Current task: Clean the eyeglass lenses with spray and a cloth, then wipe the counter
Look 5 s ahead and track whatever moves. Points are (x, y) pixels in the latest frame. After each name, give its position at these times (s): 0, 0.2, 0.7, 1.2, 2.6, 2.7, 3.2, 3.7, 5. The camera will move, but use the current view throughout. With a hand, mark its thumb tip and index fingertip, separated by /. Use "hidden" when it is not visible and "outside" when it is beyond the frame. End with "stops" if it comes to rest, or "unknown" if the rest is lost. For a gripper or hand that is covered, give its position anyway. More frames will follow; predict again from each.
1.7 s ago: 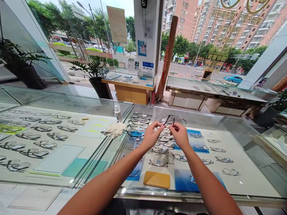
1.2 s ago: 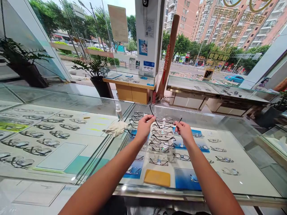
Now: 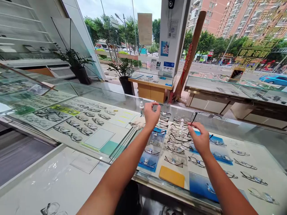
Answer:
black-framed eyeglasses: (190, 125) (192, 124) (194, 123) (196, 122) (188, 123) (190, 123) (197, 121) stops
small spray bottle: (142, 108) (142, 108) (142, 107) (170, 113) (178, 124) (180, 124) (185, 129) (146, 102) (140, 107)
left hand: (160, 107)/(159, 105) (144, 105)/(137, 100) (145, 109)/(144, 109) (170, 110)/(174, 111) (181, 118)/(177, 130) (180, 118)/(178, 130) (188, 126)/(181, 138) (148, 106)/(147, 105) (146, 114)/(143, 111)
right hand: (189, 126)/(188, 126) (192, 125)/(190, 126) (195, 125)/(192, 126) (197, 123)/(193, 124) (188, 128)/(183, 132) (189, 128)/(185, 131) (197, 123)/(192, 125) stops

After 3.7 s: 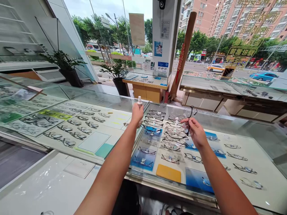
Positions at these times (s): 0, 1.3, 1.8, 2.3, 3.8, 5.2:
black-framed eyeglasses: (190, 118) (190, 118) (190, 118) (190, 118) (187, 122) (185, 122)
small spray bottle: (139, 103) (133, 108) stops
beige cleaning cloth: (129, 122) (137, 124) (135, 125) (157, 108) (173, 123) (174, 115)
left hand: (142, 107)/(142, 105) (140, 114)/(137, 112) (141, 116)/(138, 116) (153, 104)/(156, 102) (171, 115)/(168, 122) (170, 110)/(170, 112)
right hand: (189, 120)/(185, 122) (189, 120)/(186, 122) (189, 120)/(186, 122) (189, 119)/(184, 122) (189, 121)/(185, 124) (187, 125)/(183, 129)

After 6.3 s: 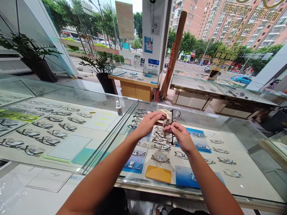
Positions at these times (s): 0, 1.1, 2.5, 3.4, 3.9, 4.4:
black-framed eyeglasses: (172, 123) (170, 124) (170, 126) (170, 126) (169, 127) (183, 119)
beige cleaning cloth: (165, 118) (160, 126) (164, 123) stops
left hand: (164, 115)/(165, 119) (170, 119)/(157, 123) (172, 126)/(167, 124) (166, 116)/(165, 123) (166, 115)/(165, 123) (161, 111)/(163, 118)
right hand: (171, 126)/(168, 131) (168, 128)/(165, 134) (169, 128)/(166, 132) (169, 127)/(167, 132) (166, 130)/(163, 134) (184, 120)/(180, 123)

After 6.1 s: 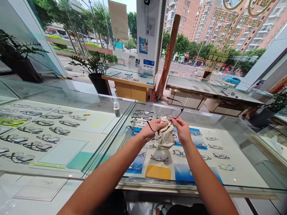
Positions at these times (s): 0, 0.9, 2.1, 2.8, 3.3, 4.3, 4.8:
left hand: (169, 123)/(169, 126) (169, 121)/(167, 122) (169, 121)/(161, 122) (169, 121)/(164, 118) (173, 126)/(171, 124) (171, 125)/(172, 126) (170, 123)/(168, 129)

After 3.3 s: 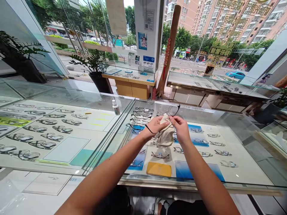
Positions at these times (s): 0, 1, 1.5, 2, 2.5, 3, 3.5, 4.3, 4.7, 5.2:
black-framed eyeglasses: (168, 118) (170, 118) (171, 119) (168, 123) (164, 126) (168, 125) (166, 129) (166, 125) stops
beige cleaning cloth: (165, 132) (167, 132) (166, 132) (161, 125) (160, 127) (161, 129) (161, 132) (161, 129) stops
left hand: (171, 124)/(170, 121) (170, 122)/(172, 123) (169, 121)/(168, 127) (160, 111)/(162, 115) (165, 116)/(165, 120) (166, 123)/(163, 125) (165, 129)/(159, 128) (168, 122)/(165, 121) (166, 115)/(163, 121) (166, 122)/(164, 120)
right hand: (170, 118)/(169, 119) (171, 117)/(170, 119) (172, 116)/(171, 119) (167, 121)/(167, 123) (163, 124)/(164, 127) (166, 125)/(168, 128) (164, 130)/(166, 133) (165, 126)/(166, 129) stops

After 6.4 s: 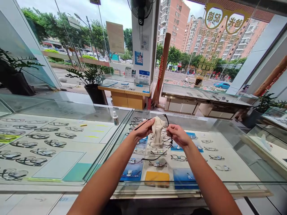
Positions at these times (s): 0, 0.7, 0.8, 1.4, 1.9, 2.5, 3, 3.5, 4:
black-framed eyeglasses: (168, 129) (166, 134) (165, 135) (159, 118) (165, 119) (166, 122) stops
beige cleaning cloth: (157, 133) (154, 142) (155, 144) (159, 135) (155, 132) (160, 132) (160, 133) (158, 133) (157, 133)
left hand: (156, 120)/(160, 123) (157, 128)/(158, 135) (158, 130)/(156, 137) (158, 125)/(160, 126) (161, 122)/(159, 126) (165, 126)/(164, 127) (162, 122)/(162, 128) (161, 121)/(159, 128) (164, 124)/(161, 128)
right hand: (168, 129)/(168, 132) (172, 131)/(174, 136) (171, 131)/(172, 137) (168, 111)/(166, 113) (168, 118)/(167, 122) (166, 122)/(164, 123) stops

